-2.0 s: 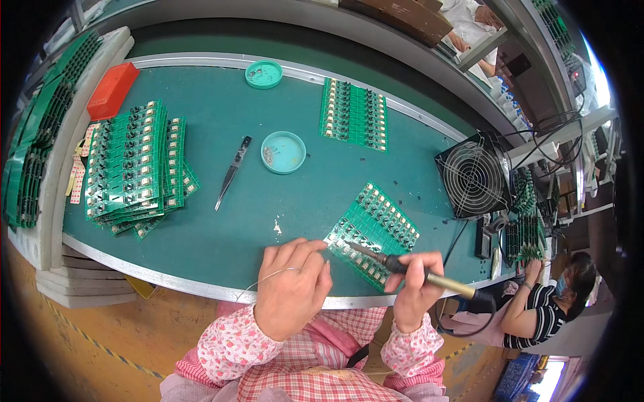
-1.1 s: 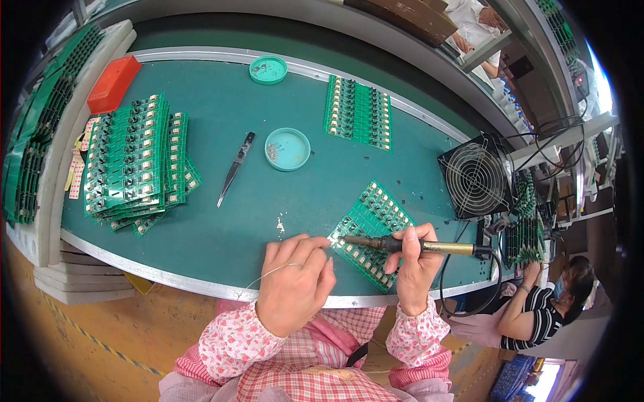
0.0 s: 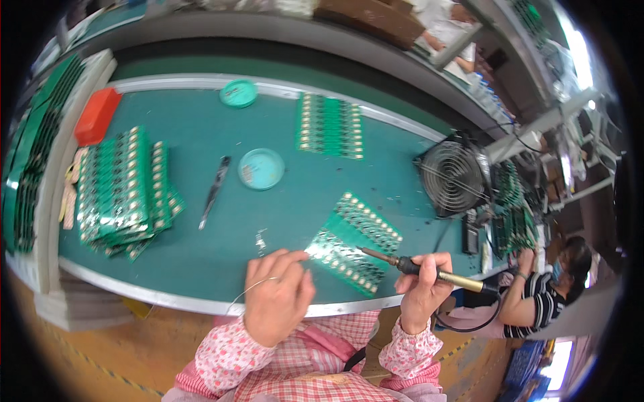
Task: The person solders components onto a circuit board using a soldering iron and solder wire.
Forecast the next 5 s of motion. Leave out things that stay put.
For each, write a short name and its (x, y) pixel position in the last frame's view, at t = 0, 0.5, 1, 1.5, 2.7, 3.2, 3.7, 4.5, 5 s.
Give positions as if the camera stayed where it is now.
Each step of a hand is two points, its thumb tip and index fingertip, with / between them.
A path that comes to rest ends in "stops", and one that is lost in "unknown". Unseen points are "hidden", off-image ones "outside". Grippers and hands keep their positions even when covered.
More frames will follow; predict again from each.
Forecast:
soldering iron with gold and black handle: (425, 271) (485, 239) (398, 267) (379, 256) (383, 295) (369, 310) (364, 313) (383, 305) (389, 260)
thin solder wire: (264, 280) (249, 278) (248, 270) (251, 273) (253, 277) (260, 278) stops
left hand: (307, 278)/(301, 281) (285, 272)/(284, 273) (292, 267)/(286, 277) (294, 270)/(290, 277) (299, 275)/(290, 283) (305, 275)/(298, 279) stops
right hand: (428, 258)/(418, 265) (482, 228)/(485, 222) (395, 257)/(391, 259) (370, 242)/(370, 253) (366, 293)/(374, 283) (348, 298)/(356, 295) (343, 298)/(349, 295) (363, 292)/(369, 293) (385, 245)/(380, 254)

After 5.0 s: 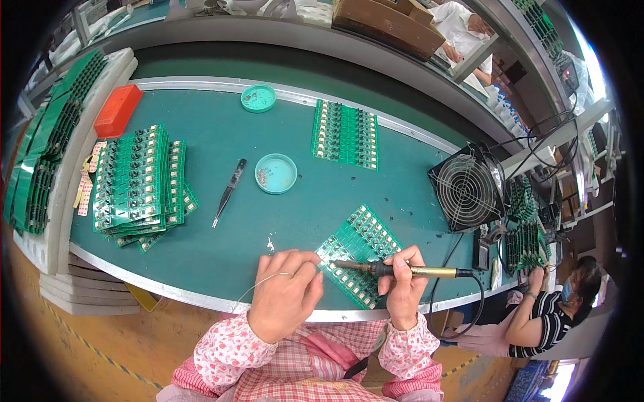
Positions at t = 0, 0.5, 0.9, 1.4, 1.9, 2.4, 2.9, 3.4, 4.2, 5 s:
soldering iron with gold and black handle: (401, 271) (398, 270) (400, 269) (415, 277) (391, 320) (380, 328) (377, 329) (347, 333) (405, 268) (408, 268)
right hand: (398, 257)/(392, 265) (395, 256)/(389, 265) (396, 256)/(391, 263) (419, 263)/(408, 270) (379, 306)/(382, 307) (361, 311)/(370, 312) (356, 310)/(365, 311) (341, 322)/(342, 318) (403, 255)/(396, 265) (403, 254)/(397, 265)

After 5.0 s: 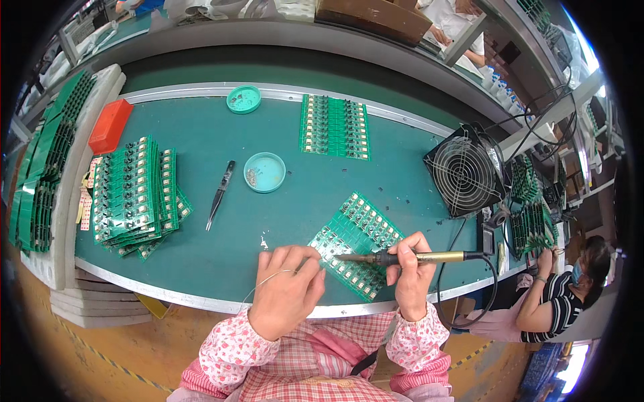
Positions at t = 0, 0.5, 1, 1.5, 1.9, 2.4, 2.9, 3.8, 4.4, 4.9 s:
soldering iron with gold and black handle: (406, 258) (413, 292) (401, 315) (391, 321) (388, 321) (356, 331) (416, 278) (407, 269) (486, 283) (501, 257)
thin solder wire: (276, 272) (277, 273) (278, 278) (288, 287) (289, 288) (288, 287) (288, 279) (289, 276) (273, 274) (278, 276)
left hand: (318, 275)/(313, 275) (319, 276)/(313, 277) (318, 281)/(314, 280) (325, 286)/(321, 283) (326, 286)/(322, 283) (325, 287)/(321, 283) (326, 283)/(322, 279) (327, 279)/(324, 277) (314, 275)/(312, 275) (315, 277)/(313, 278)
right hand: (401, 243)/(396, 255) (411, 281)/(404, 282) (392, 302)/(391, 301) (377, 307)/(383, 306) (371, 307)/(379, 306) (351, 319)/(351, 318) (415, 263)/(408, 270) (406, 252)/(398, 262) (496, 272)/(484, 274) (497, 247)/(494, 246)

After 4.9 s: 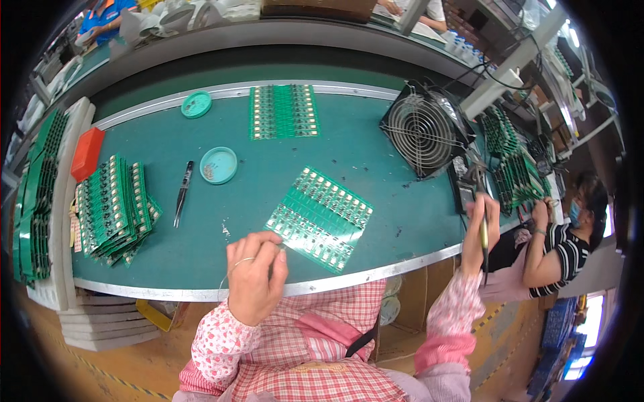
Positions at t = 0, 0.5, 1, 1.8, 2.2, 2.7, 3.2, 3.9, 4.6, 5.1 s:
soldering iron with gold and black handle: (482, 211) (357, 288) (379, 282) (360, 295) (358, 296) (337, 315) (364, 297) (345, 306) (381, 244) (378, 241)
thin solder wire: (243, 261) (272, 300) (257, 281) (266, 281) (266, 282) (268, 279) (264, 276) (268, 274) (264, 270) (261, 268)
left hand: (278, 257)/(277, 259) (303, 299)/(298, 298) (292, 278)/(284, 285) (299, 276)/(289, 284) (300, 276)/(290, 284) (301, 275)/(292, 281) stops
right hand: (476, 201)/(473, 200) (334, 295)/(337, 287) (358, 277)/(363, 267) (341, 288)/(348, 282) (339, 290)/(346, 282) (323, 303)/(325, 296) (343, 293)/(347, 287) (332, 293)/(330, 289) (374, 231)/(373, 236) (370, 228)/(370, 235)

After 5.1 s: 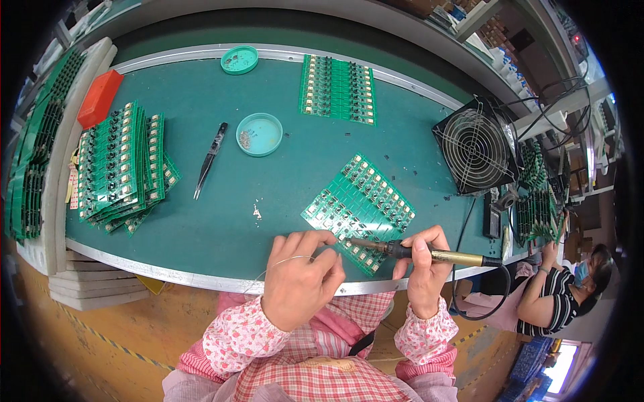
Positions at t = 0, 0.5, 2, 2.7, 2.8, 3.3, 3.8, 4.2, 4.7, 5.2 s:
soldering iron with gold and black handle: (421, 254) (426, 254) (381, 318) (424, 273) (423, 269) (423, 260) (441, 271) (425, 297) (410, 303) (374, 319)
thin solder wire: (290, 258) (290, 259) (297, 263) (295, 258) (294, 258) (298, 255) (294, 258) (302, 263) stops
left hand: (334, 263)/(322, 275) (333, 265)/(320, 276) (338, 269)/(330, 274) (338, 267)/(326, 276) (339, 267)/(327, 275) (341, 265)/(335, 267) (338, 267)/(328, 274) (344, 273)/(336, 277) (343, 272)/(339, 272) (343, 272)/(339, 271)
right hand: (417, 240)/(412, 245) (423, 239)/(417, 246) (366, 302)/(370, 298) (423, 259)/(415, 262) (421, 255)/(414, 260) (419, 244)/(412, 252) (440, 258)/(430, 264) (424, 286)/(418, 285) (394, 292)/(399, 291) (362, 305)/(365, 299)

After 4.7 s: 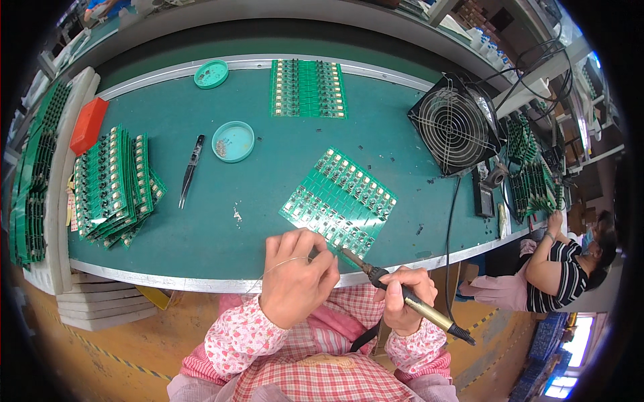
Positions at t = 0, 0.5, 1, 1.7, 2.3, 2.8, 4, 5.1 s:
soldering iron with gold and black handle: (399, 291) (365, 310) (375, 293) (384, 241) (377, 254) (366, 296) (376, 309) (406, 289)
thin solder wire: (288, 260) (287, 260) (302, 297) (255, 275) (261, 283) (283, 294) (282, 283) (274, 276)
green circuit board panel: (338, 205) (339, 196) (340, 195) (326, 213) (323, 211) (326, 205) stops
left hand: (329, 266)/(325, 266) (329, 266)/(325, 265) (338, 299)/(333, 295) (297, 271)/(289, 278) (301, 281)/(294, 288) (318, 301)/(311, 300) (319, 270)/(315, 272) (314, 272)/(309, 274)
right hand: (381, 282)/(387, 280) (352, 298)/(353, 291) (357, 289)/(358, 285) (349, 263)/(380, 213) (362, 260)/(371, 236) (347, 294)/(348, 285) (358, 301)/(369, 294) (396, 279)/(397, 277)

